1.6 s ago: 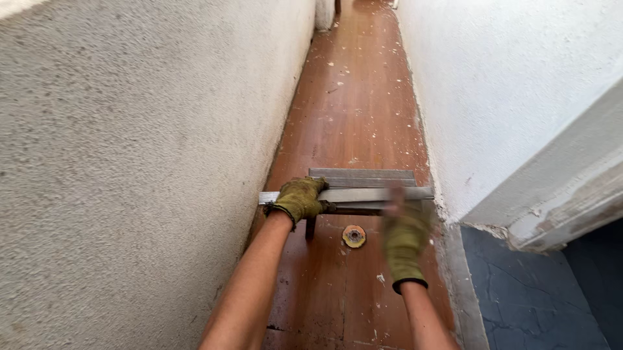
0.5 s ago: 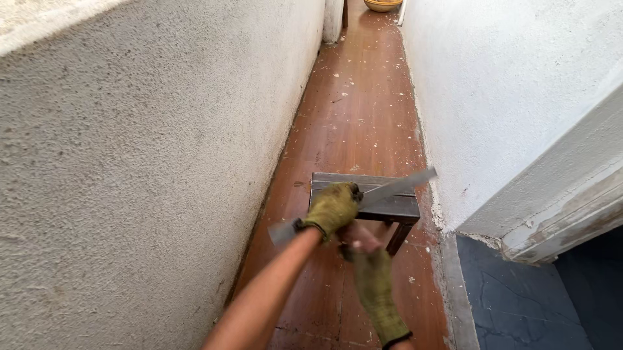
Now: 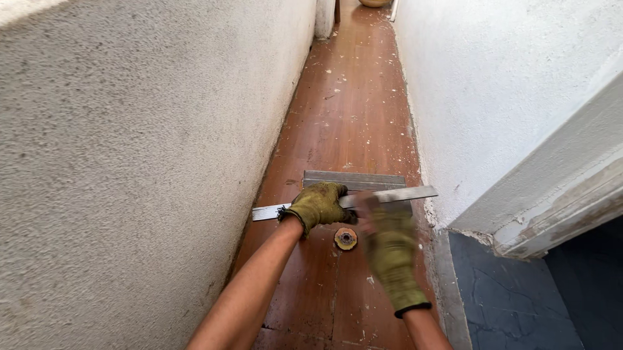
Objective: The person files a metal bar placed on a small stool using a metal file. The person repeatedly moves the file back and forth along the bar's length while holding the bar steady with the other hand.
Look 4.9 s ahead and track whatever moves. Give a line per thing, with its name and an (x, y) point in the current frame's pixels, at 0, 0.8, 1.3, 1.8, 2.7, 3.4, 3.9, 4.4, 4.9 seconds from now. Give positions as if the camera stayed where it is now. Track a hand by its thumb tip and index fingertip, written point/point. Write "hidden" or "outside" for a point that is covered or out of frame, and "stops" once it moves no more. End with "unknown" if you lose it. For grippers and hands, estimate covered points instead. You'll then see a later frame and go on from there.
flat silver metal bar: (346, 202) (336, 202) (335, 202) (338, 203) (350, 197) (348, 199) (348, 196) (358, 160) (341, 175)
folded reddish-brown sandpaper: (366, 209) (373, 204) (358, 211) (395, 199) (396, 198) (375, 200) (427, 189) (386, 224) (436, 209)
left hand: (351, 216)/(342, 199) (343, 211)/(338, 196) (342, 212)/(338, 199) (348, 219)/(336, 203) (336, 198)/(349, 190) (341, 203)/(348, 192) (346, 202)/(346, 192) (369, 164)/(345, 140) (341, 188)/(336, 182)
right hand: (367, 224)/(371, 206) (387, 210)/(387, 189) (370, 218)/(369, 194) (391, 206)/(391, 183) (388, 208)/(390, 185) (383, 207)/(385, 181) (426, 205)/(435, 179) (377, 217)/(382, 203) (439, 214)/(428, 212)

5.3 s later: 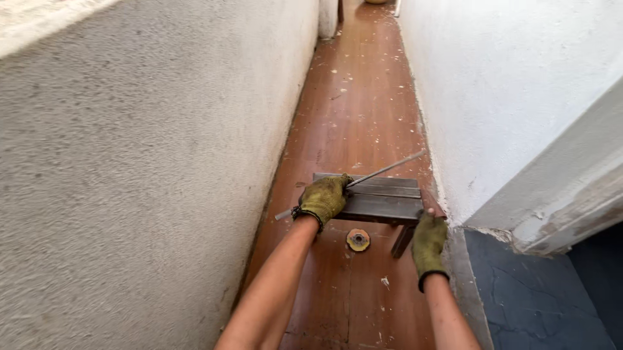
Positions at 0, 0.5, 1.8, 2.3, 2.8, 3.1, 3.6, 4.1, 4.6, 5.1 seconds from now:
flat silver metal bar: (351, 184) (356, 191) (360, 190) (352, 190) (343, 197) (347, 201) (361, 200) (371, 200) stops
folded reddish-brown sandpaper: (432, 204) (395, 185) (436, 213) (424, 197) (383, 237) (388, 241) (388, 200) stops
left hand: (346, 190)/(348, 183) (343, 198)/(346, 191) (345, 194)/(350, 182) (340, 186)/(345, 182) (363, 217)/(334, 206) (362, 212)/(345, 195) (355, 214)/(355, 194) (349, 207)/(361, 190) (357, 204)/(361, 190) (361, 207)/(360, 189)
right hand: (433, 205)/(426, 202) (390, 197)/(396, 179) (425, 220)/(428, 213) (424, 204)/(429, 209) (373, 239)/(365, 236) (388, 254)/(386, 243) (391, 213)/(396, 192) (388, 207)/(396, 199) (384, 213)/(385, 184) (384, 216)/(385, 189)

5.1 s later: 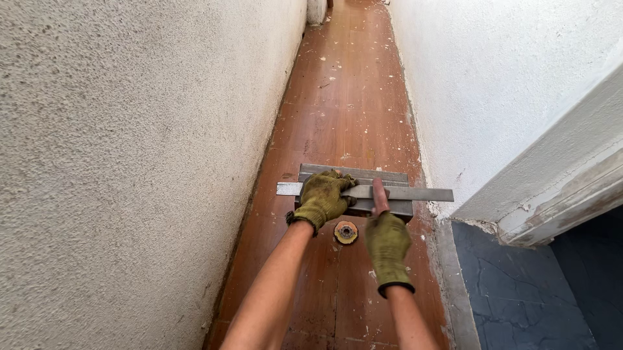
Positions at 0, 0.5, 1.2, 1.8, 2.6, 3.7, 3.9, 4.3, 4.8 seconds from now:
flat silver metal bar: (364, 192) (365, 191) (361, 194) (359, 197) (344, 193) (344, 197) (346, 196) (345, 198) (345, 193)
folded reddish-brown sandpaper: (380, 195) (433, 185) (411, 193) (353, 196) (409, 203) (393, 205) (400, 202) (416, 202) (438, 195)
left hand: (354, 201)/(353, 182) (355, 196)/(355, 181) (343, 197)/(341, 190) (351, 219)/(342, 176) (327, 213)/(320, 176) (325, 210)/(319, 176) stops
right hand: (377, 210)/(379, 183) (417, 200)/(424, 188) (402, 201)/(410, 176) (361, 208)/(345, 176) (426, 214)/(414, 184) (414, 214)/(410, 196) (416, 212)/(412, 196) (424, 213)/(421, 199) (439, 205)/(440, 191)

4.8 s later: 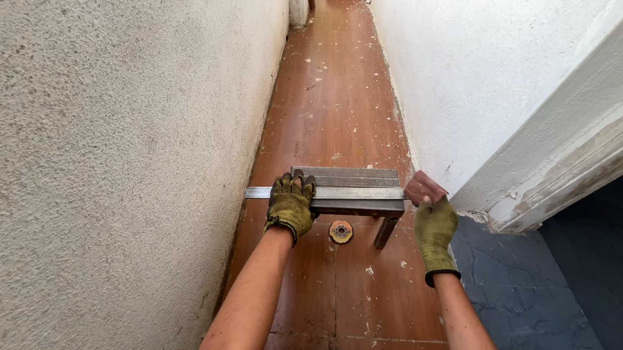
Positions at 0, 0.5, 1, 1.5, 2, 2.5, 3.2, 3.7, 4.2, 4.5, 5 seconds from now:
folded reddish-brown sandpaper: (424, 189) (388, 185) (392, 197) (391, 198) (376, 192) (384, 191) (386, 190) (396, 188) (379, 190) (388, 188) (373, 193)
left hand: (314, 211)/(308, 179) (314, 211)/(308, 179) (315, 215)/(307, 180) (315, 211)/(307, 178) (314, 209)/(306, 176) (314, 213)/(306, 177) (326, 216)/(305, 178) (328, 217)/(308, 177) (331, 224)/(308, 177) (331, 226)/(307, 177) (353, 195)/(348, 171)
right hand: (425, 198)/(425, 185) (400, 197)/(385, 178) (401, 212)/(397, 190) (396, 193)/(394, 179) (387, 202)/(383, 182) (394, 197)/(394, 184) (395, 208)/(381, 176) (400, 206)/(398, 179) (383, 201)/(383, 182) (400, 197)/(394, 177) (365, 217)/(374, 176)

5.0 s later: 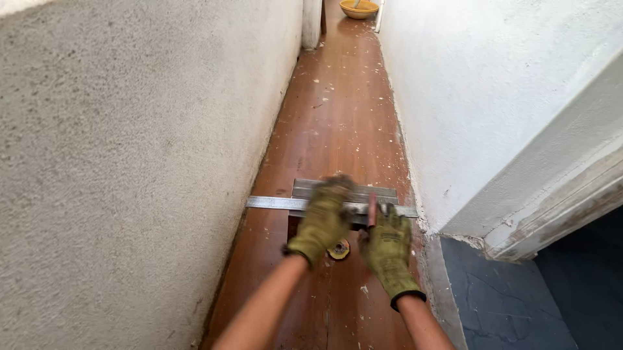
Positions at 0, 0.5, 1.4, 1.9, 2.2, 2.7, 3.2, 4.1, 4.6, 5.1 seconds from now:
folded reddish-brown sandpaper: (372, 209) hidden hidden hidden hidden hidden hidden hidden hidden (304, 194)
left hand: (353, 210)/(348, 186) (354, 218)/(356, 203) (344, 233)/(348, 205) (351, 243)/(343, 211) (320, 221)/(318, 212) (337, 221)/(326, 202) (353, 239)/(335, 215) (319, 239)/(318, 194) (305, 226)/(311, 200) (316, 225)/(323, 196)
right hand: (363, 232)/(374, 192) (356, 245)/(364, 208) (356, 203)/(368, 190) (358, 190)/(368, 174) (360, 189)/(372, 178) (362, 189)/(372, 179) (364, 188)/(372, 181) (362, 190)/(373, 179) (365, 191)/(375, 183) (379, 191)/(394, 182)

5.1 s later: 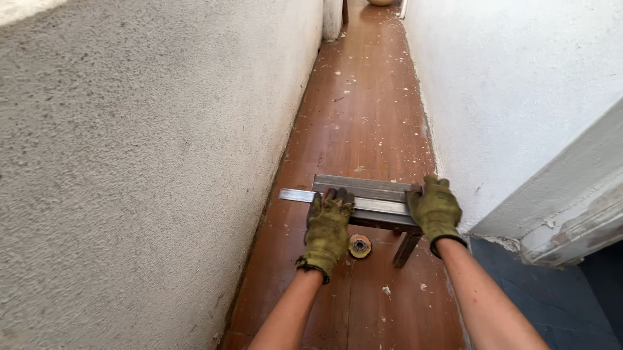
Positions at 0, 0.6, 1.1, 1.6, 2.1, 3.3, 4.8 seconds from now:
flat silver metal bar: (366, 204) (376, 204) (374, 201) (375, 205) (376, 201) (379, 200) (380, 204)
left hand: (343, 225)/(350, 196) (342, 214)/(349, 188) (307, 210)/(318, 186) (309, 210)/(322, 186) (299, 206)/(316, 189) (312, 207)/(309, 196) (306, 217)/(322, 183)
right hand: (409, 192)/(426, 183) (387, 183)/(397, 181) (391, 179)/(402, 181) (383, 184)/(395, 183) (393, 185)/(398, 182) (399, 183)/(403, 181) (399, 187)/(402, 186)

